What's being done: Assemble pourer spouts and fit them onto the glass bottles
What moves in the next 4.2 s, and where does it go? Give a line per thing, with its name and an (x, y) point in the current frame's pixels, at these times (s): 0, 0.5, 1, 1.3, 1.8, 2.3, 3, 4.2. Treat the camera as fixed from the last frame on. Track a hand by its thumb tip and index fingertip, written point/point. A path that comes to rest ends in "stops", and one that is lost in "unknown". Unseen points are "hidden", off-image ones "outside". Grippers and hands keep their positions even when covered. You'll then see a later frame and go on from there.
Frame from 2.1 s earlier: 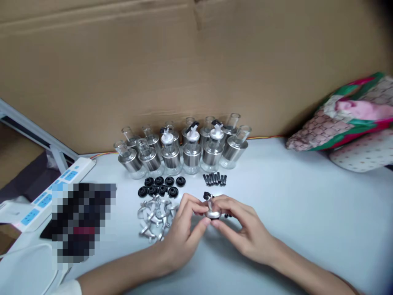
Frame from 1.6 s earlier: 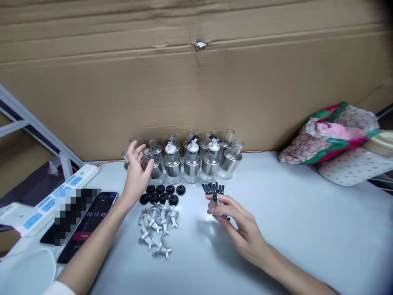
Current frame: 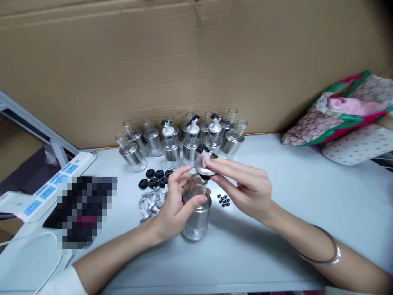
silver pourer spout with black lever and stopper: (206, 166) (202, 170) (203, 173) (203, 175) (165, 149) (138, 132) (141, 133) (142, 133)
glass bottle with steel sleeve: (196, 212) (196, 212) (196, 214) (196, 215) (178, 194) (151, 151) stops
left hand: (203, 197)/(191, 170) (203, 197)/(196, 163) (206, 200)/(202, 172) (206, 199)/(201, 178) (178, 177)/(163, 159) (150, 142)/(135, 139) (150, 142)/(139, 136) (156, 180)/(159, 178)
right hand: (215, 175)/(204, 162) (205, 198)/(201, 171) (211, 192)/(207, 172) (211, 187)/(203, 178) (225, 184)/(220, 167) (230, 187)/(218, 177) (223, 189)/(205, 187) (191, 210)/(183, 207)

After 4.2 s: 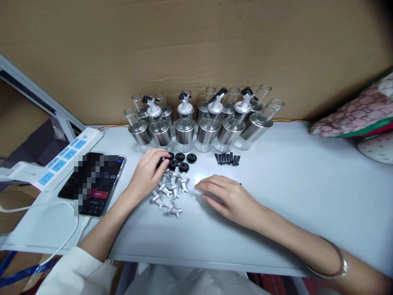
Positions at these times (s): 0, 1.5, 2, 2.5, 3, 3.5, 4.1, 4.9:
silver spout body: hidden (202, 198) (210, 202) (205, 198) (203, 194) (203, 194) (208, 200) (210, 202)
small black spout lever: hidden hidden hidden (233, 168) (229, 176) (226, 176) (222, 186) (219, 194)
left hand: (167, 162)/(170, 160) (197, 200)/(198, 200) (205, 213)/(209, 202) (202, 208)/(204, 200) (201, 206)/(203, 197) (199, 204)/(201, 197) (202, 209)/(205, 202) (200, 209)/(208, 204)
right hand: (204, 195)/(195, 192) (205, 197)/(205, 197) (207, 194)/(208, 199) (233, 171)/(230, 174) (228, 179)/(228, 181) (229, 176)/(224, 178) (217, 189)/(214, 186) (214, 198)/(209, 196)

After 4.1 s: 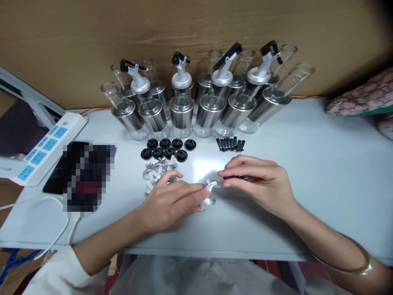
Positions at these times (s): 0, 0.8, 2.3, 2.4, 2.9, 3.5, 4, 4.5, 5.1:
silver spout body: (209, 193) (212, 195) (208, 189) (208, 189) (208, 189) (208, 187) (213, 178) (212, 174) (218, 167)
small black spout lever: (227, 178) (223, 187) (220, 179) (220, 179) (219, 180) (220, 181) (235, 173) (236, 177) (238, 171)
left hand: (202, 203)/(207, 195) (201, 203)/(209, 198) (197, 201)/(206, 190) (197, 201)/(206, 190) (197, 199)/(208, 191) (194, 197)/(206, 190) (176, 169)/(179, 160) (166, 155)/(167, 152) (158, 154)/(162, 158)
right hand: (221, 181)/(217, 178) (217, 192)/(211, 188) (224, 181)/(220, 178) (225, 180)/(220, 179) (225, 181)/(217, 181) (223, 185)/(217, 182) (227, 177)/(224, 176) (226, 181)/(226, 178) (230, 173)/(234, 174)

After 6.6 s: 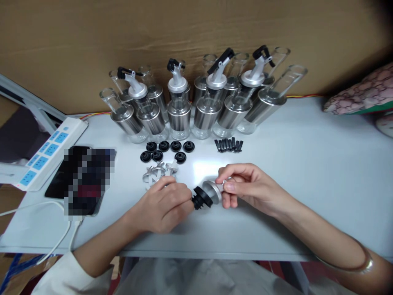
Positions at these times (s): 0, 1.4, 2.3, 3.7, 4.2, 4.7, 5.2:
silver spout body: (214, 191) (212, 186) (212, 190) (211, 200) (215, 200) (207, 208) (203, 205)
black ribbed stopper: (201, 197) (201, 188) (201, 192) (203, 198) (207, 196) (206, 199) (204, 194)
left hand: (182, 201)/(189, 208) (184, 194)/(189, 195) (183, 195)/(191, 197) (188, 202)/(196, 200) (196, 202)/(204, 197) (195, 205)/(205, 200) (201, 211)/(205, 191)
right hand: (223, 189)/(219, 186) (218, 185)/(218, 182) (218, 189)/(220, 188) (207, 196)/(207, 198) (206, 192)/(205, 198) (215, 200)/(211, 196) (214, 202)/(210, 193)

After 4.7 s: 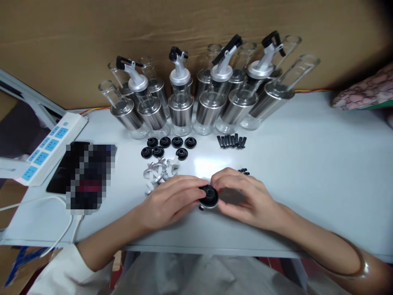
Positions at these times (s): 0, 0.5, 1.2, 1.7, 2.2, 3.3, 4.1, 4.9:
silver spout body: (209, 205) (205, 202) (198, 194) (199, 196) (202, 202) (209, 210) (208, 216) (207, 211)
small black spout lever: hidden hidden (182, 201) (182, 201) (186, 206) hidden (207, 219) (206, 218)
black ribbed stopper: (208, 196) (207, 191) (210, 193) (211, 196) (213, 202) (209, 199) (208, 204) (208, 201)
left hand: (196, 202)/(207, 197) (203, 208)/(207, 188) (205, 211)/(209, 182) (207, 211)/(207, 186) (209, 217)/(212, 194) (209, 213)/(212, 189) (200, 208)/(205, 205) (196, 203)/(206, 204)
right hand: (217, 197)/(213, 193) (216, 199)/(213, 190) (214, 201)/(210, 194) (211, 204)/(208, 194) (211, 206)/(213, 208) (215, 205)/(213, 196) (213, 212)/(212, 207) (215, 209)/(207, 207)

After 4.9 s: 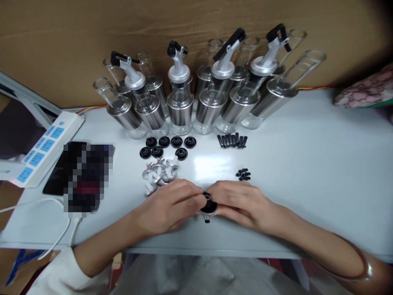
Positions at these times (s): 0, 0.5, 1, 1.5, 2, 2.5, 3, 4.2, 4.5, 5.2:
small black spout lever: (207, 221) (210, 220) (211, 222) (207, 218) (209, 225) (212, 232) (211, 228) (198, 223) (201, 225) (219, 232)
black ribbed stopper: (208, 203) (206, 200) (207, 202) (207, 199) (207, 200) (208, 203) (209, 204) (211, 207) (210, 204) (207, 195)
left hand: (197, 205)/(206, 207) (201, 208)/(205, 197) (200, 210)/(202, 202) (196, 205)/(206, 200) (199, 208)/(205, 197) (204, 215)/(205, 196) (201, 214)/(207, 199) (196, 206)/(215, 196) (197, 207)/(210, 197) (205, 214)/(205, 194)
right hand: (216, 212)/(207, 210) (221, 202)/(209, 206) (221, 203)/(208, 207) (218, 202)/(208, 205) (220, 204)/(208, 201) (220, 207)/(208, 201) (220, 207)/(209, 200) (219, 217)/(216, 204) (218, 211)/(214, 202) (219, 203)/(209, 193)

